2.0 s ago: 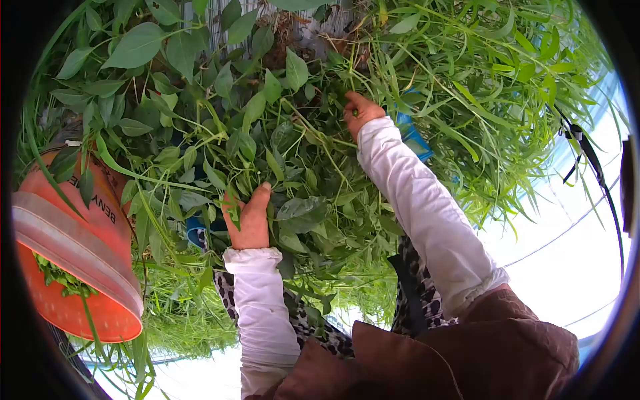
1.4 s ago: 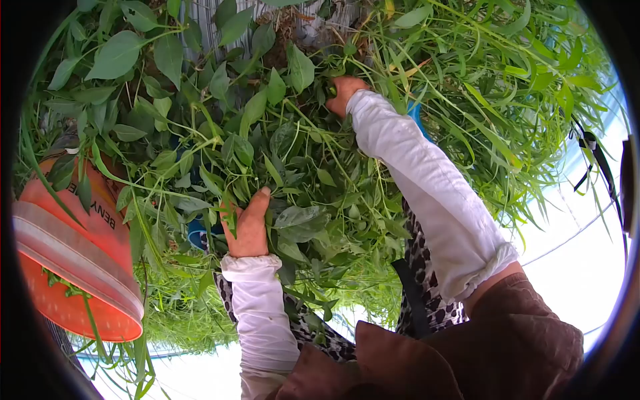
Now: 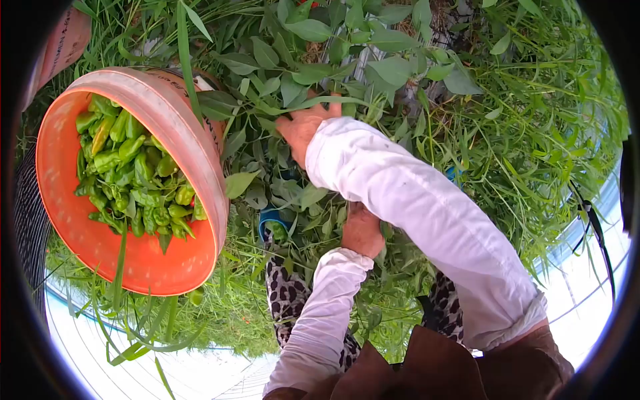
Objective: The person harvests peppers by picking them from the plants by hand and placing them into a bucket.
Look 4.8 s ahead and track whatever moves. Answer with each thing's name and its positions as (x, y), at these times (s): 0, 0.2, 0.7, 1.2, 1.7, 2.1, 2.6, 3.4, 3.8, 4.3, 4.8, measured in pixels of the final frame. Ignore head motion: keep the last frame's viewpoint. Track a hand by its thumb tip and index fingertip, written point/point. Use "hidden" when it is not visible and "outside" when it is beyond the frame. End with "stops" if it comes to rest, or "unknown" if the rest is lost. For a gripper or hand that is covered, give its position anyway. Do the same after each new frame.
leafy pepper plant with red and green peppers: (335, 90) (332, 122) (305, 134) (339, 167) (419, 167) (426, 182) (429, 169) (436, 174) (426, 173) (428, 176) (414, 170)
left hand: (386, 219)/(376, 188) (392, 224)/(374, 186) (393, 229)/(390, 202) (413, 219)/(398, 198) (399, 209)/(389, 185) (345, 185)/(353, 166) (396, 174)/(401, 160) (436, 225)/(447, 193) (437, 225)/(445, 190) (429, 231)/(432, 227) (426, 235)/(431, 220)
right hand: (298, 132)/(281, 108) (346, 128)/(321, 107) (294, 104)/(290, 85) (316, 109)/(314, 95) (414, 128)/(401, 111) (422, 189)/(398, 169) (460, 181)/(455, 150) (503, 191)/(500, 180) (461, 204)/(463, 176) (507, 168)/(514, 157) (418, 208)/(405, 196)

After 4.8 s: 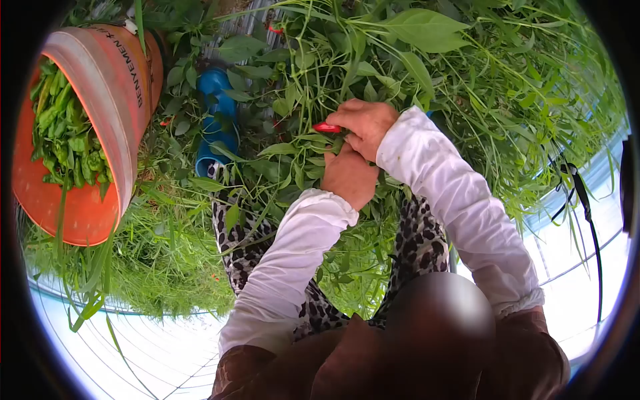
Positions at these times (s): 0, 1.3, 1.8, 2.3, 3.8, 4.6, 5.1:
leafy pepper plant with red and green peppers: (350, 95) (364, 79) (341, 58) (326, 75) (372, 84) (359, 79) (360, 84)
handful of red and green peppers: (327, 128) (303, 32) (349, 36) (361, 141) (493, 117) (440, 135) (482, 121)
left hand: (367, 170)/(374, 154) (381, 190)/(389, 171) (309, 113)/(312, 101) (325, 120)/(336, 100) (384, 158)/(397, 139) (398, 167)/(400, 147) (411, 177)/(410, 159)
right hand: (351, 135)/(333, 120) (283, 36)/(281, 30) (334, 42)/(335, 31) (334, 155)/(329, 140) (495, 101)/(486, 90) (422, 127)/(416, 103) (485, 108)/(472, 91)

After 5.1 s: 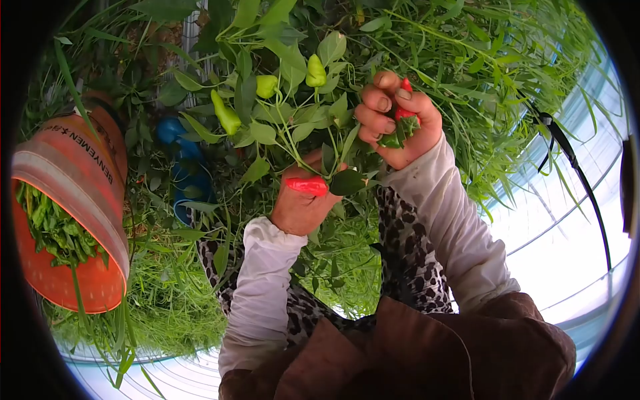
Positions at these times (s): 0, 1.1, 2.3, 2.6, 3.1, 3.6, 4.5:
leafy pepper plant with red and green peppers: (280, 110) (295, 106) (308, 110) (300, 104) (301, 105) (312, 110) (317, 150)
handful of red and green peppers: (402, 115) (375, 76) (362, 71) (351, 76) (54, 247) stops
left hand: (353, 185)/(349, 166) (352, 175)/(352, 159) (348, 193)/(341, 174) (343, 200)/(333, 185) (339, 197)/(329, 188) (341, 200)/(328, 189) (363, 222)/(352, 190)
right hand: (408, 97)/(387, 84) (350, 67)/(345, 60) (341, 86)/(342, 71) (340, 61)/(333, 39) (257, 126)/(247, 93) (369, 108)/(348, 97) (226, 130)/(227, 122)

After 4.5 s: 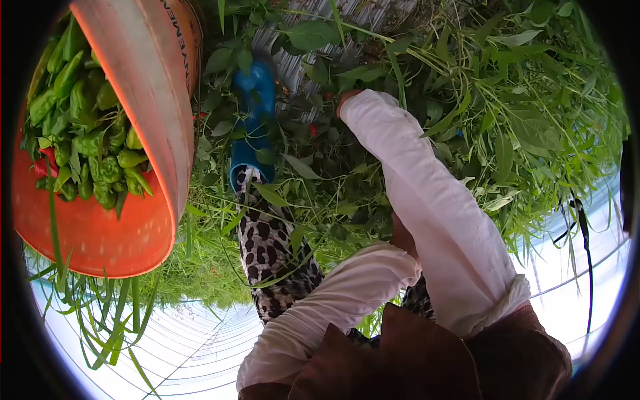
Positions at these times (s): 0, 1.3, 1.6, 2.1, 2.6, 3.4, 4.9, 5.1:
leafy pepper plant with red and green peppers: (420, 165) (414, 179) (420, 179) (433, 149) (442, 129) (439, 120) (571, 276) (571, 276)
small bunch of green and red peppers: hidden (340, 162) (359, 169) (409, 156) (402, 156) (414, 159) (544, 247) (553, 311)
green pepper: hidden hidden hidden hidden hidden hidden (504, 282) (530, 361)
left hand: (443, 245)/(439, 213) (439, 237)/(438, 215) (435, 253)/(439, 222) (302, 111)/(301, 105) (373, 90)/(368, 93) (366, 83)/(376, 88) (514, 286)/(520, 245) (537, 357)/(539, 348)
right hand: (321, 104)/(320, 96) (348, 185)/(338, 164) (364, 187)/(360, 174) (406, 165)/(401, 154) (402, 161)/(400, 153) (416, 164)/(409, 156) (558, 243)/(540, 225) (567, 308)/(563, 289)

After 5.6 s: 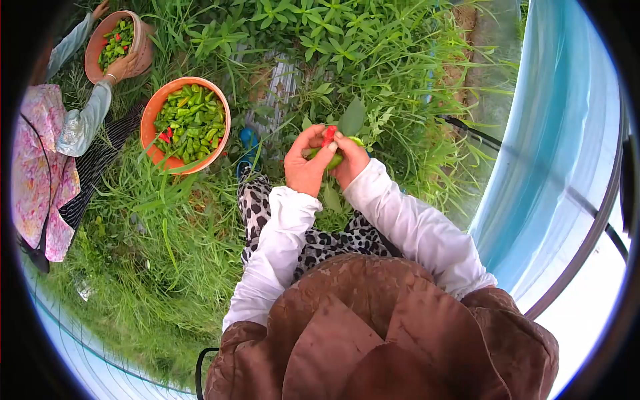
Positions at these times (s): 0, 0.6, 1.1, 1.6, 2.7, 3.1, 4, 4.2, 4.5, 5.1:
small bunch of green and red peppers: (333, 146) (338, 147) (285, 177) (201, 211) (278, 107) (333, 86) (196, 116) (196, 116) (196, 116) hidden
left hand: (333, 146)/(324, 127) (306, 170)/(303, 154) (281, 179)/(274, 164) (172, 216)/(171, 210) (278, 104)/(274, 102) (328, 70)/(328, 66) (189, 166)/(193, 169) (212, 163)/(218, 166) (223, 159)/(230, 163) (222, 140)/(220, 141)
right hand: (336, 133)/(322, 133) (336, 160)/(338, 141) (292, 199)/(279, 167) (186, 235)/(171, 210) (331, 79)/(331, 79) (373, 34)/(357, 25) (363, 54)/(353, 47) (348, 63)/(340, 61) (341, 75)/(338, 72) (325, 74)/(323, 74)

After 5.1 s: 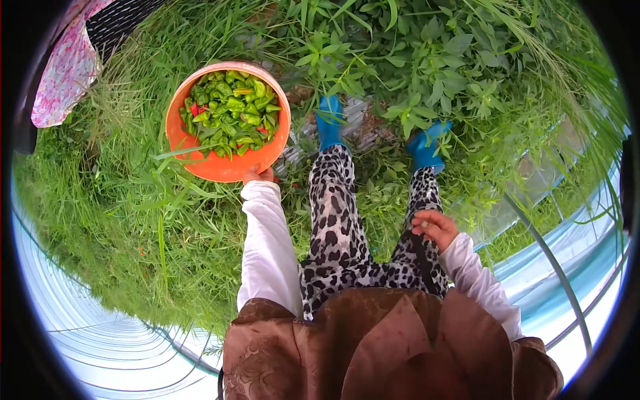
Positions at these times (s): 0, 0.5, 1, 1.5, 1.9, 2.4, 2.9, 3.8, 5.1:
orange plastic bucket: (228, 122) (242, 108) (235, 103) stops
green pepper on a sprig: hidden hidden (258, 95) (366, 113) (356, 102) hidden hidden hidden hidden
leafy pepper plant with green peppers: (440, 70) (440, 70) (440, 70) (440, 70) (415, 70) (464, 94) (467, 100) (440, 98) (446, 100)
left hand: (254, 161)/(250, 158) (282, 134)/(286, 125) (266, 93)/(256, 94) (351, 133)/(350, 133) (333, 127)/(333, 125) (384, 108)/(380, 98) (464, 100)/(458, 97) (430, 117)/(431, 108) (437, 136)/(442, 127)
right hand: (424, 223)/(418, 215) (441, 195)/(434, 189) (425, 149)/(419, 135) (406, 64)/(403, 35) (418, 89)/(413, 66) (480, 114)/(474, 104) (466, 123)/(462, 116) (452, 113)/(448, 98) (461, 109)/(469, 101)

